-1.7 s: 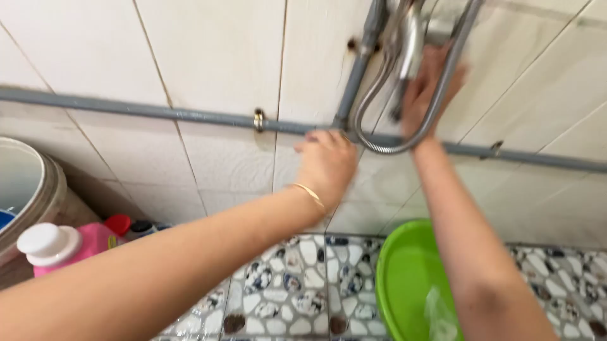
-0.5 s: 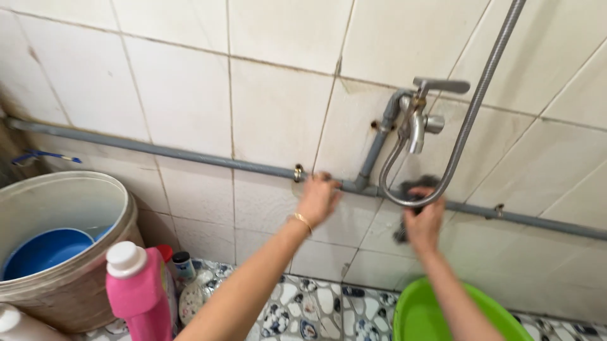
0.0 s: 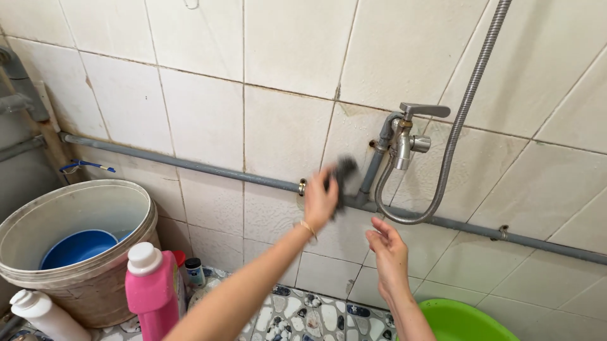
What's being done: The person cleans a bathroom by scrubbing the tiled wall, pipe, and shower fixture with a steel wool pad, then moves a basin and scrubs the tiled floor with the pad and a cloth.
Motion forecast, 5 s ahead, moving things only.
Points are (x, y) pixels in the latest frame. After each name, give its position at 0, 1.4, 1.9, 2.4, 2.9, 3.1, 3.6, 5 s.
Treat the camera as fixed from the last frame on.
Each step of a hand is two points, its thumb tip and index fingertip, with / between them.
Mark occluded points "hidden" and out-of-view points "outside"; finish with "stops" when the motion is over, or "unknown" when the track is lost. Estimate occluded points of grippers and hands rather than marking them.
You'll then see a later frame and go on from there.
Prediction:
gray steel wool pad: (341, 177) (346, 173) (325, 187) (313, 187) (335, 198) (319, 191) (332, 181) (318, 119)
left hand: (334, 177)/(332, 164) (335, 173)/(359, 166) (319, 189)/(338, 189) (314, 192)/(330, 187) (330, 202)/(343, 193) (319, 194)/(333, 188) (325, 181)/(345, 172) (298, 135)/(326, 120)
right hand: (371, 233)/(374, 221) (387, 236)/(389, 226) (383, 237)/(386, 226) (382, 237)/(384, 226) (374, 240)/(376, 230) (377, 242)/(377, 233) (370, 238)/(371, 230) (379, 243)/(379, 233)

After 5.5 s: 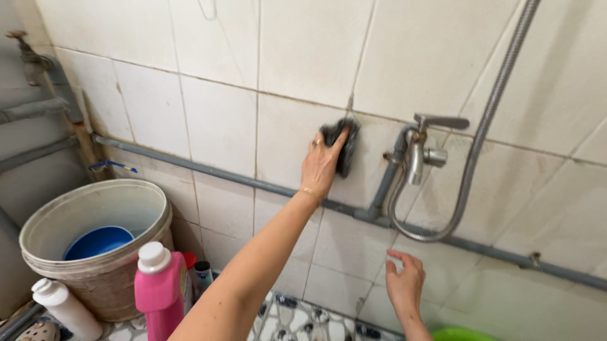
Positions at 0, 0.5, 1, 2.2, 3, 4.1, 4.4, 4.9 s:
gray steel wool pad: (343, 143) (368, 240) (397, 246) (388, 252) (368, 241) (406, 258) (411, 247) (418, 226)
left hand: (324, 157)/(347, 130) (363, 251)/(359, 222) (356, 249)/(369, 227) (339, 215)/(345, 213) stops
right hand: (387, 259)/(388, 249) (374, 251)/(381, 236) (387, 243)/(406, 232) (398, 232)/(403, 232) (367, 234)/(371, 226) (424, 260)/(428, 265) (426, 208)/(429, 193) (436, 211)/(427, 200)

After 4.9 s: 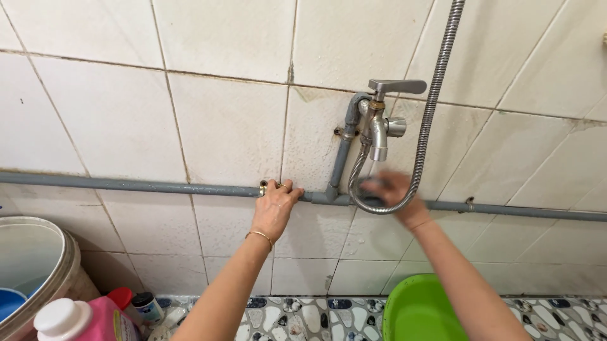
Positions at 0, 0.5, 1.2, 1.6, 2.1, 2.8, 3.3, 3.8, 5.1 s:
gray steel wool pad: (375, 188) (433, 218) (283, 218) (273, 216) (300, 234) (269, 222) (309, 230) (338, 255) (337, 274)
left hand: (293, 198)/(303, 189) (293, 189)/(301, 184) (289, 191)/(300, 182) (256, 185)/(259, 181) (266, 191)/(264, 186) (271, 190)/(272, 184) (261, 185)/(264, 178) (260, 183)/(263, 174) (273, 246)/(280, 221)
right hand: (389, 169)/(380, 160) (431, 203)/(438, 200) (312, 222)/(322, 215) (290, 227)/(295, 213) (307, 230)/(317, 224) (285, 232)/(295, 221) (312, 239)/(324, 227) (341, 252)/(356, 249) (336, 272)/(345, 275)

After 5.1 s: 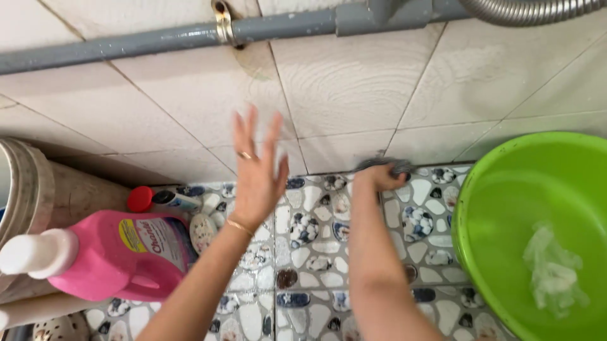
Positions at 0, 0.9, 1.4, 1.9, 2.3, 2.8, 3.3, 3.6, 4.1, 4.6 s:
gray steel wool pad: (387, 167) (376, 153) (322, 158) (271, 163) (264, 164) (243, 158) (210, 154) (225, 161) (218, 157) (94, 114)
left hand: (278, 154)/(277, 117) (273, 229)/(260, 198) (268, 245)/(259, 215) (264, 252)/(274, 221) (268, 255)/(278, 226) (274, 251)/(281, 229) (270, 253)/(276, 224) (269, 253)/(276, 227) (267, 260)/(273, 228) (281, 246)/(287, 232)
right hand: (386, 165)/(398, 167) (384, 146)/(405, 143) (314, 174)/(287, 166) (259, 177)/(240, 176) (246, 184)/(231, 177) (230, 183)/(226, 178) (215, 181)/(219, 179) (220, 184)/(222, 183) (224, 180)/(227, 180) (116, 146)/(77, 144)

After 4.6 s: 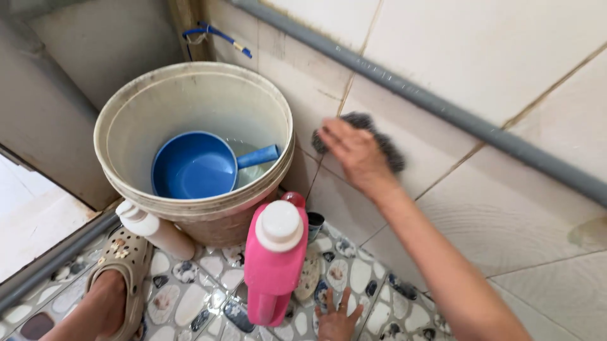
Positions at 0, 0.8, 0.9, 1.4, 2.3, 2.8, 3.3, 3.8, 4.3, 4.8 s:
gray steel wool pad: (365, 140) outside outside outside (499, 80) (492, 87) (505, 101) outside outside outside
left hand: (353, 319)/(362, 310) outside/(410, 320) outside/(438, 317) (478, 209)/(518, 160) (424, 186)/(400, 123) (396, 166)/(409, 101) (391, 160)/(411, 92) (474, 215)/(541, 157) (517, 224)/(573, 171) (518, 315)/(583, 278)
right hand: (352, 167)/(334, 149) outside/(571, 255) (601, 292)/(569, 256) outside (446, 97)/(430, 77) (445, 105)/(428, 85) (454, 114)/(437, 93) outside outside outside

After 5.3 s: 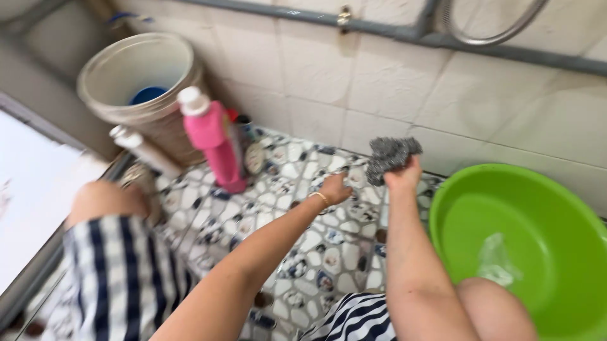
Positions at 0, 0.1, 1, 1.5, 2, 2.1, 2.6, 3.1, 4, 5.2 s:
gray steel wool pad: (391, 156) (387, 168) (351, 183) (335, 187) stops
red bottle cap: (231, 116) (231, 116) (231, 116) (262, 103) (297, 89) (319, 121) (355, 188) (348, 192) (303, 199) (304, 204)
translucent plastic bottle: hidden hidden hidden hidden (295, 111) (321, 138) (370, 199) (363, 194) (354, 178) (352, 171)
left hand: (351, 188)/(345, 172) (350, 194)/(345, 177) (271, 122)/(269, 113) (253, 100)/(250, 99) (289, 106)/(299, 83) (312, 137)/(327, 110) (368, 185)/(354, 184) (353, 180)/(357, 196) (318, 206)/(308, 195) (316, 209)/(307, 199)
right hand: (416, 152)/(405, 144) (420, 162)/(403, 157) (366, 174)/(367, 173) (370, 187)/(369, 187) (350, 172)/(369, 153) (338, 180)/(366, 146) (360, 211)/(374, 181) (359, 207)/(360, 177) (359, 194)/(356, 163) (343, 186)/(359, 158)

